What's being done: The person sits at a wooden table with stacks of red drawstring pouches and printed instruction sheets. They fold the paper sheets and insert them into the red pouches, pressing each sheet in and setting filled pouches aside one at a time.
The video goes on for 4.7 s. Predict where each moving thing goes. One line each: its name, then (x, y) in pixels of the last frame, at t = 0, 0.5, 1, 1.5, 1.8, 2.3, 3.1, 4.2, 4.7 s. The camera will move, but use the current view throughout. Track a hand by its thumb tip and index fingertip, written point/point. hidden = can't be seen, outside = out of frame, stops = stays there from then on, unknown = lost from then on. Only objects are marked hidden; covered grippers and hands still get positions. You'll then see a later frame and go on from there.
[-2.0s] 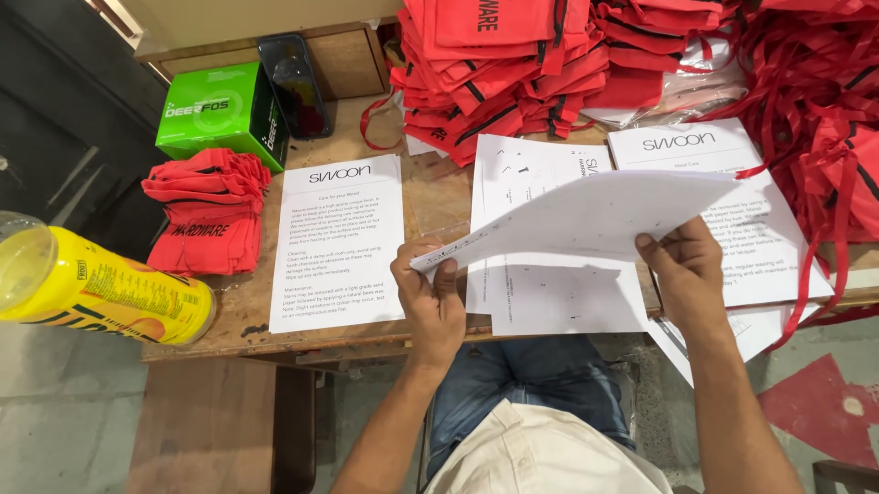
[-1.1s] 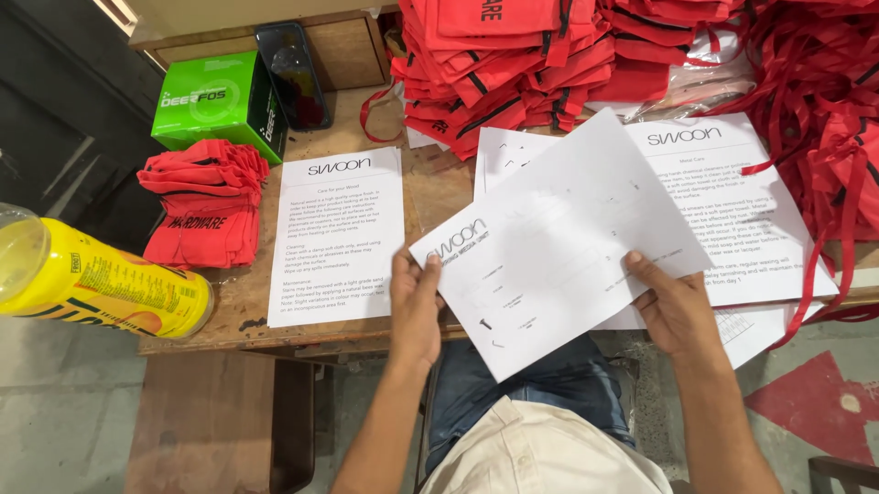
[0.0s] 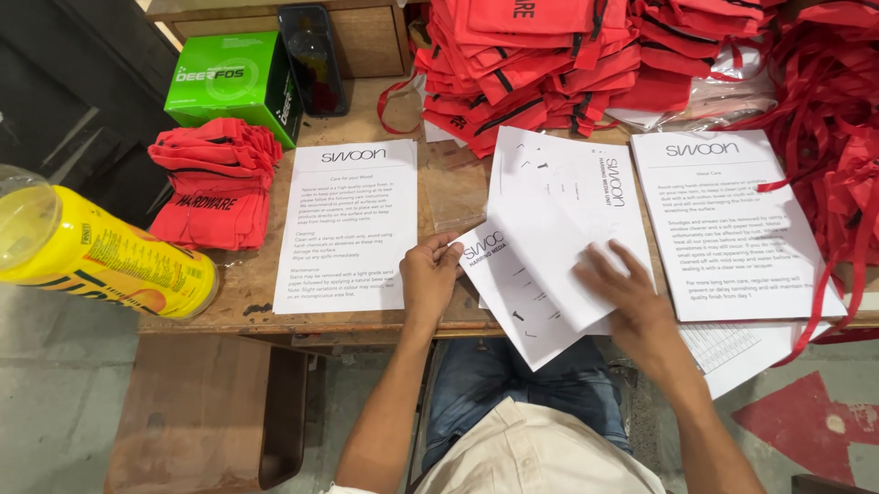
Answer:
white Swoon instruction sheets: (547, 281) (533, 276) (532, 277) (579, 240) (571, 236) (586, 285) (545, 265) stops
left hand: (459, 244)/(457, 235) (460, 242)/(459, 226) (461, 240)/(461, 226) (488, 248)/(522, 218) (492, 233)/(510, 207) (500, 261)/(535, 218) (497, 209)/(509, 193) (497, 214)/(503, 201) (499, 212)/(502, 203)
right hand: (615, 312)/(582, 266) (576, 335)/(531, 303) (553, 346)/(551, 286) (573, 266)/(595, 202) (566, 265)/(576, 219) (600, 275)/(680, 204) (558, 217)/(569, 190) (551, 219)/(561, 198) (557, 220)/(568, 195)

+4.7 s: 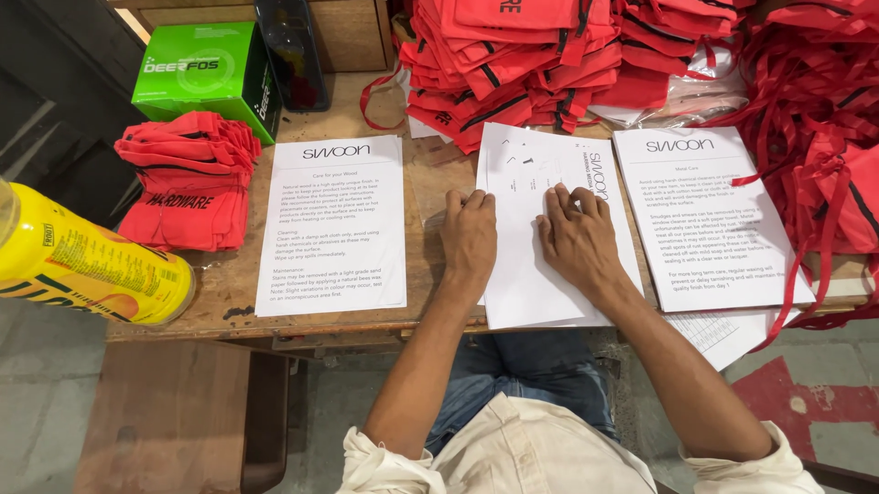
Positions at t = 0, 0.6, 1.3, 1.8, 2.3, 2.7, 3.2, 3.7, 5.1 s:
white Swoon instruction sheets: (529, 268) (531, 266) (532, 256) (556, 201) (527, 221) (517, 231) stops
left hand: (487, 211)/(490, 202) (484, 213)/(487, 200) (486, 191)/(503, 176) (568, 292)/(554, 256) (547, 296)/(539, 269) (531, 291)/(523, 284) (533, 291)/(529, 277) (524, 295)/(527, 284) (519, 285)/(518, 271)
right hand: (545, 217)/(555, 193) (568, 294)/(576, 265) (582, 240)/(583, 238) (600, 220)/(595, 229) (569, 250)/(556, 218) (578, 263)/(541, 230) (576, 264)/(536, 233) (571, 257)/(556, 224) (571, 262)/(532, 240)

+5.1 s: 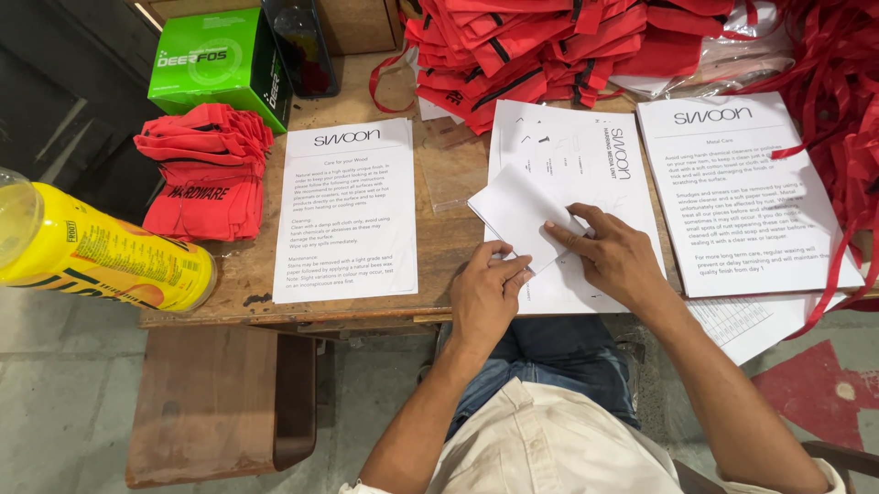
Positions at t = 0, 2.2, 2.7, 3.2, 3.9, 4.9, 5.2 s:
white Swoon instruction sheets: (525, 215) hidden hidden (509, 197) (534, 200) stops

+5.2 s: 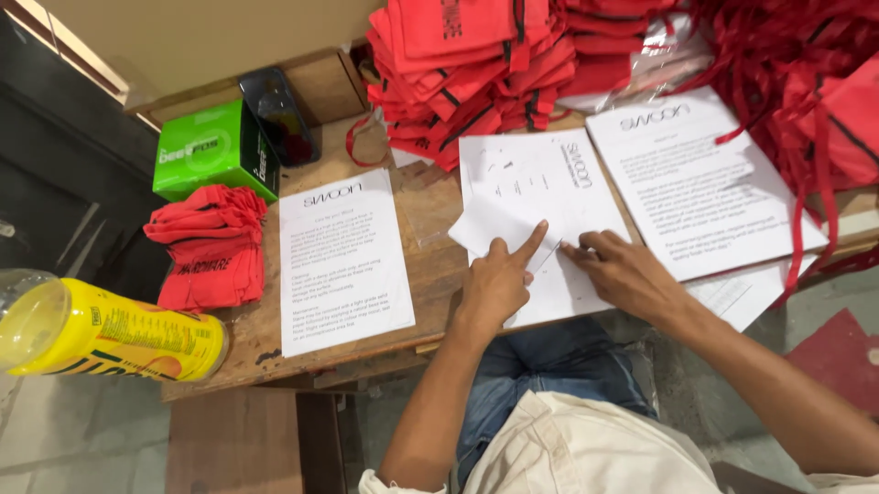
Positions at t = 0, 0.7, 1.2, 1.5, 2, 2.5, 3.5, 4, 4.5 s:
white Swoon instruction sheets: (503, 236) (498, 238) (498, 240) (493, 235) (490, 233) (503, 229) (499, 271) (493, 300) (498, 316)
left hand: (527, 280)/(546, 223) (521, 280)/(553, 236) (523, 286)/(529, 252) (523, 276)/(526, 252) (522, 279)/(526, 252) (526, 281)/(531, 253) (460, 288)/(457, 280) (467, 282)/(462, 282) (487, 307)/(462, 281)
right hand: (597, 267)/(563, 244) (586, 271)/(556, 239) (581, 270)/(548, 237) (547, 250)/(521, 215) (544, 243)/(520, 211) (553, 238)/(554, 209) (497, 217)/(480, 204) (246, 233)/(240, 225) (204, 223)/(208, 217)

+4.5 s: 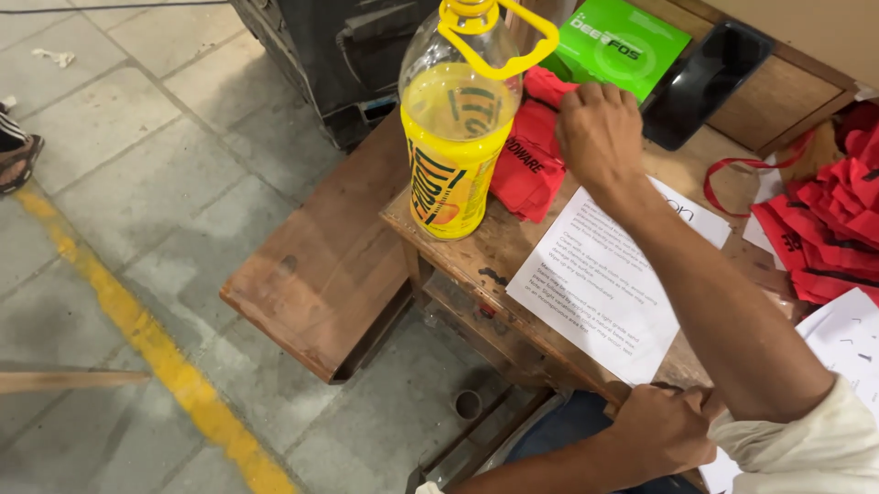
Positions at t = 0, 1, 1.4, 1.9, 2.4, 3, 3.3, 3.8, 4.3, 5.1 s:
white Swoon instruction sheets: (718, 467) (652, 318) (607, 286) (603, 282) (595, 245) outside outside (870, 480) outside outside
red HARDWARE zip pouch: (529, 158) (540, 146) (548, 139) outside (803, 380) (870, 418) (850, 407) (827, 454) (873, 463) (853, 447)
left hand: (708, 443)/(713, 400) (617, 292)/(614, 282) (570, 248)/(562, 248) (562, 250)/(556, 248) (557, 237)/(548, 238) outside (867, 467)/(862, 453) outside/(875, 488) outside (828, 486)/(831, 471)
right hand: (564, 115)/(573, 113) (574, 87)/(590, 78) (591, 86)/(600, 73) outside (808, 463)/(822, 433) outside outside outside/(833, 486) outside/(871, 492) outside

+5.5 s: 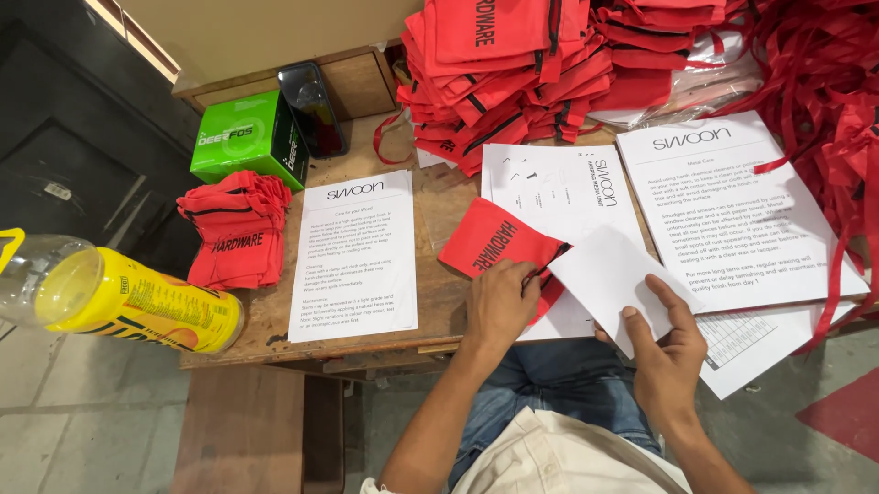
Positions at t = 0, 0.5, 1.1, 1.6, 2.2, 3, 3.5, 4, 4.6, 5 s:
white Swoon instruction sheets: (614, 285) (602, 290) (592, 305) (587, 302) (564, 306) (594, 308) (595, 296) (608, 295) (598, 307) (611, 306)
red HARDWARE zip pouch: (501, 251) (500, 249) (493, 246) (483, 246) (488, 232) (501, 218) (514, 198) (524, 221) (486, 236) (514, 249)
left hand: (536, 279)/(534, 269) (528, 279)/(531, 266) (546, 268)/(537, 259) (544, 260)/(540, 259) (545, 238)/(544, 237) (554, 283)/(572, 255) (520, 270)/(505, 250) (549, 296)/(532, 279) (559, 268)/(561, 240) (557, 307)/(564, 284)
right hand: (627, 313)/(640, 282) (608, 324)/(615, 283) (587, 323)/(593, 299) (578, 323)/(590, 295) (569, 339)/(559, 312) (594, 329)/(591, 293) (605, 323)/(612, 290) (609, 316)/(620, 282) (598, 325)/(592, 308) (601, 317)/(600, 294)

